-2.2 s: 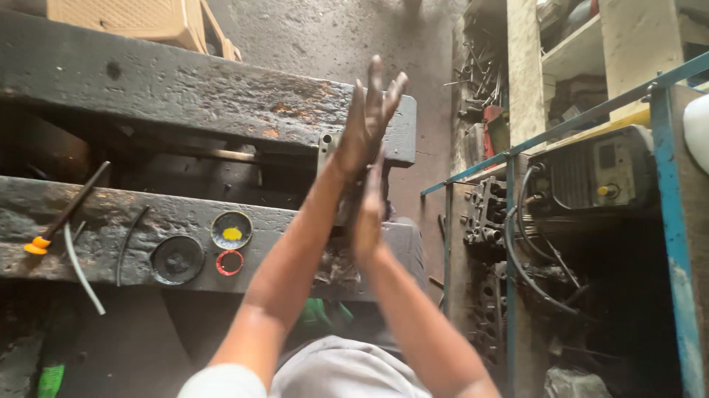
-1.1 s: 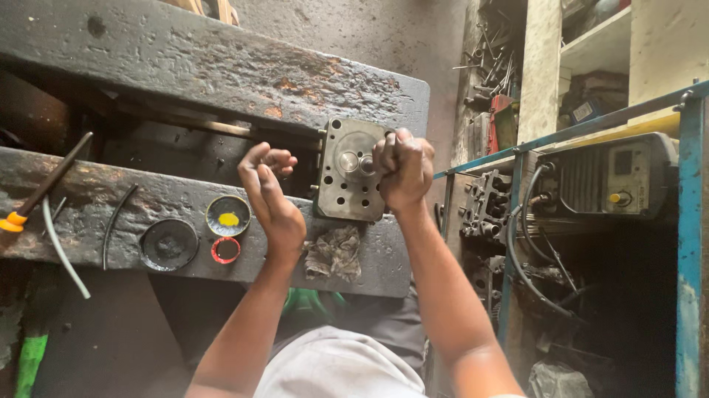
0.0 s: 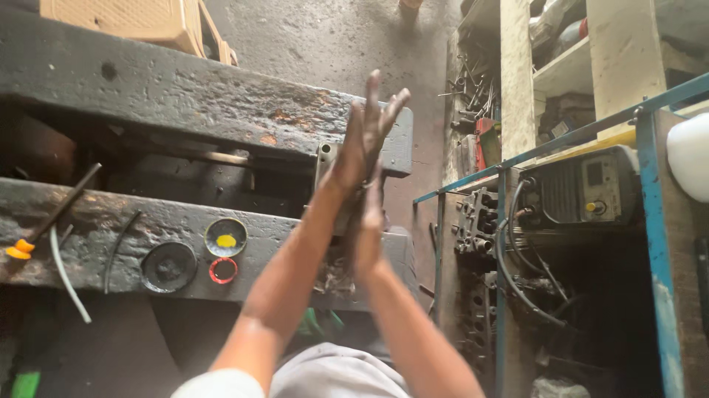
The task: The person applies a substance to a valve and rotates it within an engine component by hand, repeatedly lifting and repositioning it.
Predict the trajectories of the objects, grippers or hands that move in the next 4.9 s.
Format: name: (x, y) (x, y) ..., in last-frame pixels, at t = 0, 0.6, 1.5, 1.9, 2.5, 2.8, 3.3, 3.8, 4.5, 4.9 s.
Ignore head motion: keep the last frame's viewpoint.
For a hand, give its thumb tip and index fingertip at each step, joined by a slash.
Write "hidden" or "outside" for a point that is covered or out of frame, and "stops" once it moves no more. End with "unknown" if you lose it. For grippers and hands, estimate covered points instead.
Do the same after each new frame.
dark valve lapping stick with attached valve: (386, 170) (383, 173) (382, 173) (381, 173) (380, 174) (375, 175) (371, 182) (376, 182) (382, 184) (382, 183)
left hand: (362, 130)/(380, 95) (402, 200)/(401, 143) (405, 198)/(388, 140) (378, 126)/(393, 84) (415, 182)/(402, 134) (340, 270)/(330, 237) (238, 293)/(219, 269) (244, 287)/(230, 259) stops
right hand: (419, 146)/(420, 121) (429, 125)/(429, 102) (428, 123)/(436, 100) (423, 139)/(420, 115) (428, 118)/(440, 100) (434, 131)/(400, 129) (421, 136)/(402, 165) (388, 177)/(399, 161) (393, 183)/(399, 162) (394, 180)/(405, 160)

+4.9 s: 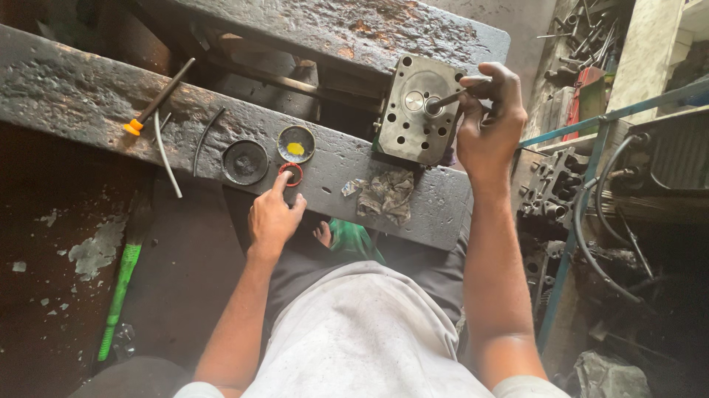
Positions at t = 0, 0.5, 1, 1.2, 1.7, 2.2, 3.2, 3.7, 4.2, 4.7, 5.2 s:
dark valve lapping stick with attached valve: (450, 99) (455, 96) (459, 93) (453, 101) (451, 103) (460, 98) (456, 102) (459, 101) (462, 101) (469, 96) (463, 82)
left hand: (302, 197)/(289, 171) (406, 164)/(402, 121) (425, 144)/(417, 114) (408, 166)/(402, 149) (400, 207)/(396, 192) (433, 176)/(420, 125) (394, 210)/(387, 186) (479, 20)/(506, 6) (468, 112)/(482, 58) (505, 125)/(487, 61) (487, 75)/(494, 30)
right hand: (463, 98)/(480, 72) (466, 89)/(495, 59) (469, 90)/(473, 73) (450, 98)/(457, 89) (442, 98)/(463, 90) (468, 87)/(472, 74) (447, 100)/(461, 92) (495, 80)/(491, 58) (538, 45)/(533, 28) (541, 29)/(546, 13) (535, 19)/outside

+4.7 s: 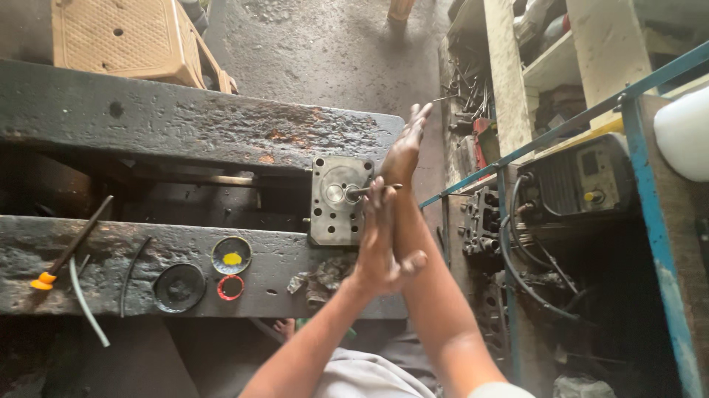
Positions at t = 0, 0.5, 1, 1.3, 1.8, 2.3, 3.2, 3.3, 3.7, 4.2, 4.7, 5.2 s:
dark valve lapping stick with attached valve: (372, 190) (363, 181) (368, 192) (354, 196) (355, 197) (354, 199) (357, 196) (353, 197) (360, 192) stops
left hand: (404, 217)/(373, 169) (375, 182)/(375, 139) (380, 278)/(358, 233) (244, 280)/(224, 247) (241, 291)/(232, 255) (246, 290)/(237, 256) (257, 267)/(257, 229) (290, 252)/(289, 207) (332, 221)/(337, 183) (328, 218)/(338, 184) (329, 208)/(338, 185) (327, 222)/(338, 186)
right hand: (416, 125)/(420, 107) (407, 122)/(412, 101) (423, 112)/(397, 102) (371, 160)/(374, 188) (385, 159)/(386, 182) (386, 162)/(389, 184) (365, 197)/(360, 181) (364, 196)/(356, 184) (372, 186)/(369, 176) (362, 185)/(364, 180) (360, 194)/(353, 184) (369, 184)/(361, 179)

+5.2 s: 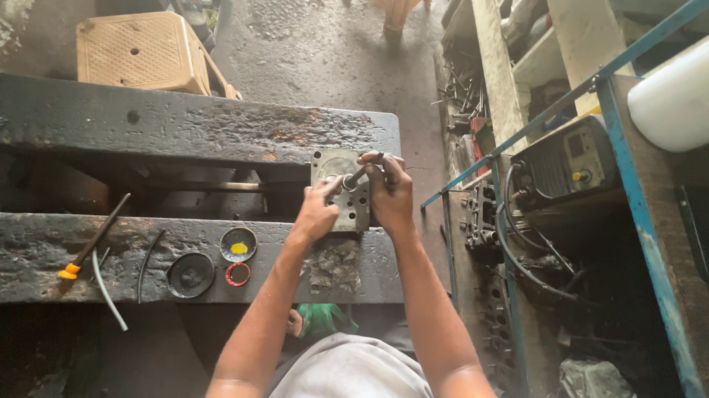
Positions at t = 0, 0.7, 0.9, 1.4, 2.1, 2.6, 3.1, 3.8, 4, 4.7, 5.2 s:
dark valve lapping stick with attached valve: (359, 175) (356, 182) (353, 182) (360, 187) (359, 191) (359, 174) (358, 186) (354, 180) (353, 179) (364, 177) (362, 175)
left hand: (331, 210)/(341, 177) (337, 286)/(338, 274) (337, 282)/(334, 269) (343, 278)/(337, 264) (340, 275)/(333, 265) (339, 232)/(330, 199) (383, 192)/(375, 154) (343, 157)/(354, 116) (401, 201)/(360, 156) (384, 176)/(366, 136) (388, 209)/(357, 164)
right hand: (368, 168)/(360, 163) (340, 180)/(357, 172) (349, 163)/(350, 165) (374, 134)/(376, 166) (381, 140)/(381, 169) (391, 135)/(359, 158) (382, 138)/(402, 121) (388, 138)/(387, 121) (399, 109)/(399, 85) (401, 123)/(405, 106) (401, 108)/(404, 94)

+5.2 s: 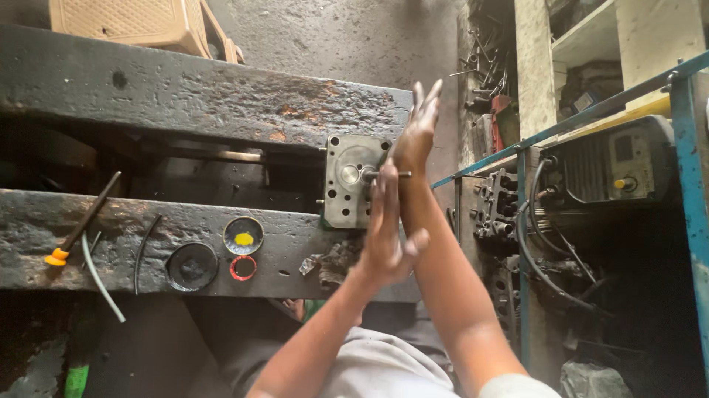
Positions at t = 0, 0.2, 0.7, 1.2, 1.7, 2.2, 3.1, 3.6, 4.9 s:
dark valve lapping stick with attached valve: (385, 175) (382, 182) (373, 173) (394, 177) (396, 190) (398, 174) (372, 185) (372, 184) (376, 192)
left hand: (417, 223)/(384, 167) (351, 227)/(322, 191) (241, 172)/(239, 153) (425, 196)/(394, 139) (417, 222)/(392, 169) (428, 199)/(404, 143) (356, 259)/(350, 251) (357, 261)/(350, 253) (358, 266)/(350, 258)
right hand: (437, 100)/(440, 80) (440, 111)/(408, 100) (403, 119)/(396, 162) (434, 122)/(430, 108) (437, 115)/(435, 95) (432, 116)/(440, 95) (422, 189)/(417, 178) (388, 176)/(385, 172) (378, 194)/(375, 179)

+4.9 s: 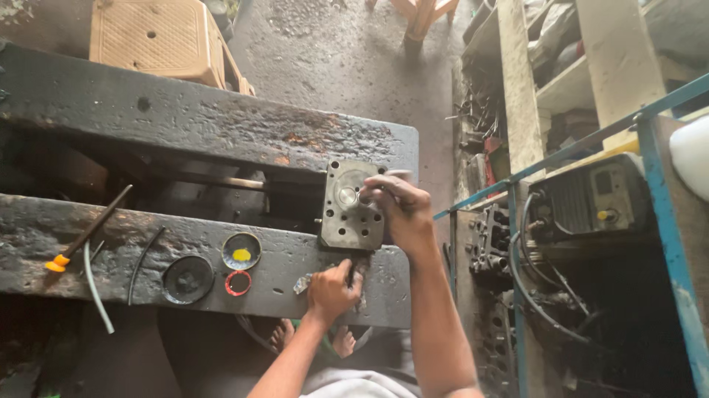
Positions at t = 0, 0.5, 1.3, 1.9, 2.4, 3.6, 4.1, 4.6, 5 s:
dark valve lapping stick with attached valve: (374, 193) (375, 200) (373, 195) (369, 196) (379, 198) (391, 186) (388, 188) (386, 190) (383, 191)
left hand: (359, 276)/(351, 269) (358, 276)/(350, 269) (355, 274)/(349, 268) (357, 271)/(350, 266) (357, 270)/(350, 265) (402, 191)/(391, 149) (392, 153)/(383, 117) (369, 129)/(374, 100) (376, 145)/(380, 118)
right hand: (376, 196)/(373, 183) (373, 190)/(375, 188) (384, 192)/(378, 188) (380, 193)/(379, 185) (375, 187)/(383, 181) (433, 133)/(421, 122) (421, 159)/(413, 142) (406, 156)/(408, 141) (409, 170)/(407, 147)

